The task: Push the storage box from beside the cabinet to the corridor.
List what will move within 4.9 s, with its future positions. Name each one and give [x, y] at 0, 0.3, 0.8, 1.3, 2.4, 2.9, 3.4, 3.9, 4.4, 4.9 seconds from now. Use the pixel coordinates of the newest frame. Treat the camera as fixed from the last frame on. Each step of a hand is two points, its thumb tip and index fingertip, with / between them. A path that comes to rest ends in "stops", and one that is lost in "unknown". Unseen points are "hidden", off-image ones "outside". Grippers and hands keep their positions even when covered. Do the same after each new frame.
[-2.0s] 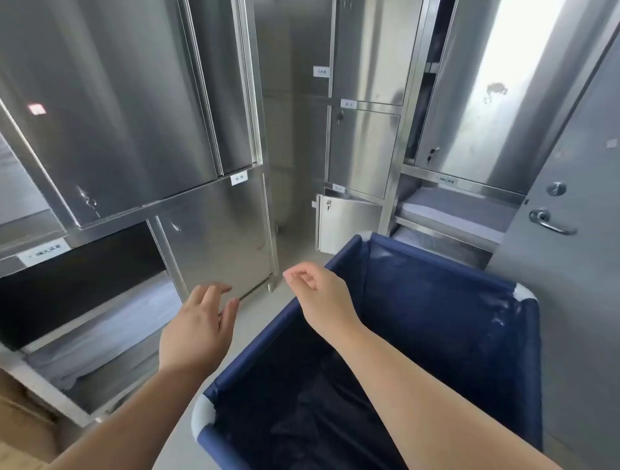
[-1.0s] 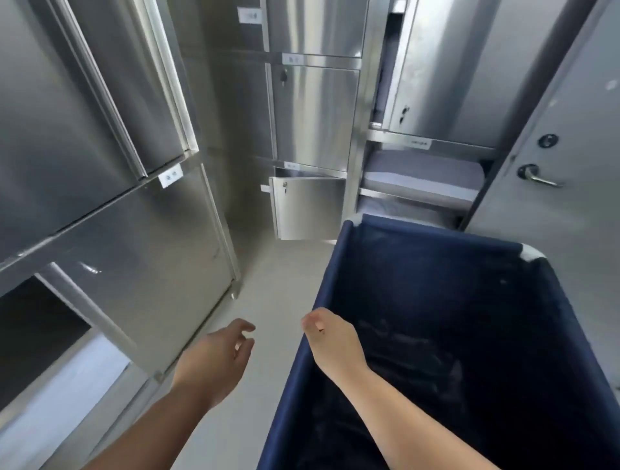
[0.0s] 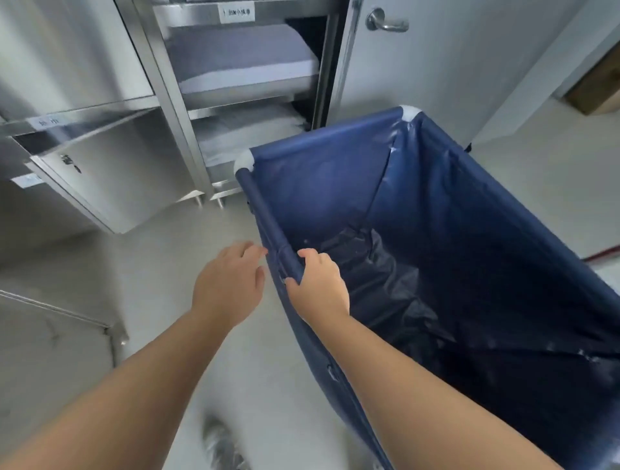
blue fabric storage box cart: [431, 291] [416, 289] [400, 271] [394, 279] [381, 272] [384, 277] [395, 333] [385, 358] [383, 351] [401, 322]
left hand: [257, 269]/[260, 255] [216, 239]/[224, 216] [247, 182]/[260, 162] [264, 154]/[280, 154] [264, 169]/[249, 179] [263, 173]/[248, 178] [270, 216]/[253, 215] [277, 216]/[258, 217] [289, 198]/[280, 198] [279, 203]/[260, 195]
right hand: [288, 274]/[301, 254] [282, 272]/[298, 256] [263, 222]/[271, 212] [251, 197]/[262, 203] [255, 223]/[261, 223] [262, 232]/[263, 232] [266, 276]/[270, 275] [261, 278]/[264, 276] [261, 276]/[263, 274] [270, 293]/[278, 286]

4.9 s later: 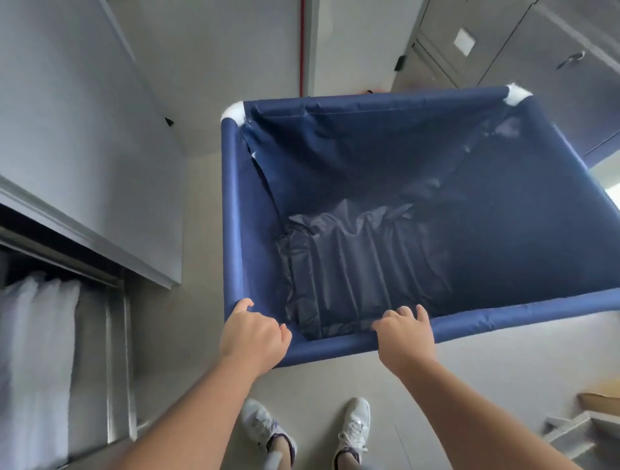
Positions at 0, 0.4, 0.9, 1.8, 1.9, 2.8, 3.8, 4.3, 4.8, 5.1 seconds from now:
blue fabric storage box cart: [387, 218] [378, 198] [333, 180] [285, 175] [277, 174] [241, 167] [226, 142] [228, 105] [222, 64] [212, 38]
left hand: [280, 319]/[258, 346] [335, 345]/[327, 350] [344, 348]/[330, 366] [275, 301]/[266, 309] [274, 303]/[266, 308] [212, 327]/[208, 313] [195, 281]/[171, 279] [215, 245]/[185, 234] [211, 184]/[185, 185] [207, 146]/[182, 150]
right hand: [388, 338]/[373, 329] [432, 323]/[422, 301] [413, 280]/[402, 264] [339, 329]/[333, 323] [344, 327]/[335, 320] [373, 287]/[364, 289] [290, 266]/[278, 249] [289, 225]/[280, 217] [284, 176]/[272, 169] [271, 144]/[265, 138]

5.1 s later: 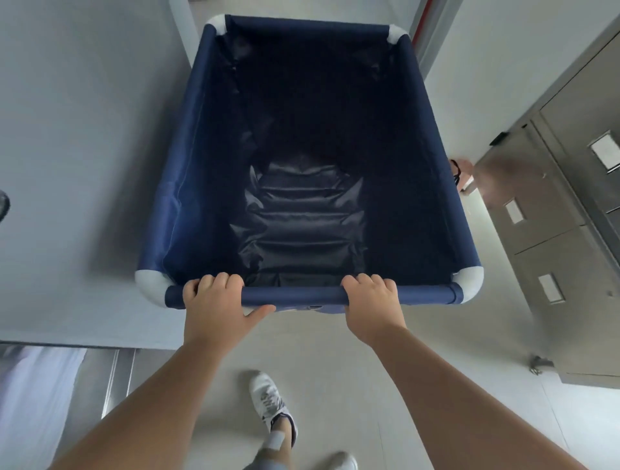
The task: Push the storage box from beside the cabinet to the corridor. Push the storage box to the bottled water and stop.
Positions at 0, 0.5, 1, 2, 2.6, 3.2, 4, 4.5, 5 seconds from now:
blue fabric storage box cart: [308, 153] [307, 88] [313, 38] outside outside outside outside outside outside
left hand: [270, 304]/[236, 300] [274, 216]/[245, 213] [279, 147]/[255, 143] [285, 43]/[265, 42] [288, 4]/[272, 2] outside outside outside outside
right hand: [354, 303]/[347, 291] [338, 219]/[340, 212] [337, 153]/[335, 146] [336, 53]/[331, 48] [333, 13]/[329, 9] outside outside outside outside

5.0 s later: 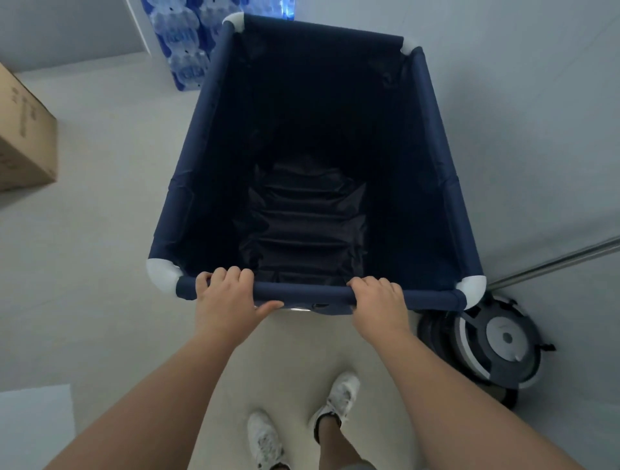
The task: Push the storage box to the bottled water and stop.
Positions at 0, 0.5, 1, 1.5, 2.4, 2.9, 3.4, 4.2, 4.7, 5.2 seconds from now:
blue fabric storage box cart: [318, 157] [326, 105] [320, 66] [323, 39] [343, 17] [336, 10] [340, 10] [358, 10] [362, 10] [356, 4]
left hand: [277, 298]/[245, 291] [289, 225]/[262, 220] [293, 173]/[267, 171] [303, 142]/[279, 141] [347, 116]/[325, 118] [344, 107]/[322, 110] [350, 102]/[326, 108] [387, 103]/[368, 102] [389, 104]/[370, 103] [381, 92]/[361, 94]
right hand: [359, 301]/[352, 289] [356, 231]/[354, 224] [353, 180]/[353, 174] [362, 145]/[358, 142] [391, 113]/[388, 109] [387, 104]/[385, 100] [393, 100]/[387, 98] [422, 89]/[417, 88] [423, 91]/[417, 90] [414, 84]/[405, 83]

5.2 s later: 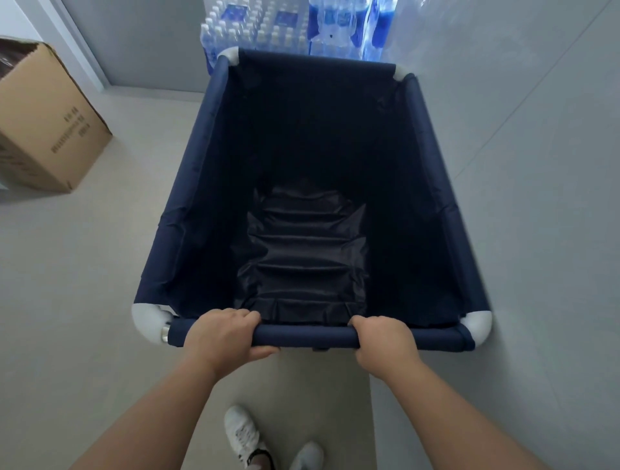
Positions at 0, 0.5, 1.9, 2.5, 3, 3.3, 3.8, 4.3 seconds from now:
blue fabric storage box cart: [313, 191] [313, 162] [308, 154] [307, 154] [307, 153] [307, 158] [306, 159] [308, 153]
left hand: [277, 349]/[249, 334] [279, 304]/[254, 292] [262, 261]/[256, 272] stops
right hand: [361, 341]/[352, 327] [362, 299]/[356, 295] [343, 278]/[343, 281] [352, 288]/[349, 283] [355, 290]/[349, 282] [354, 293]/[348, 283] [344, 280]/[349, 285] [340, 270]/[347, 281]

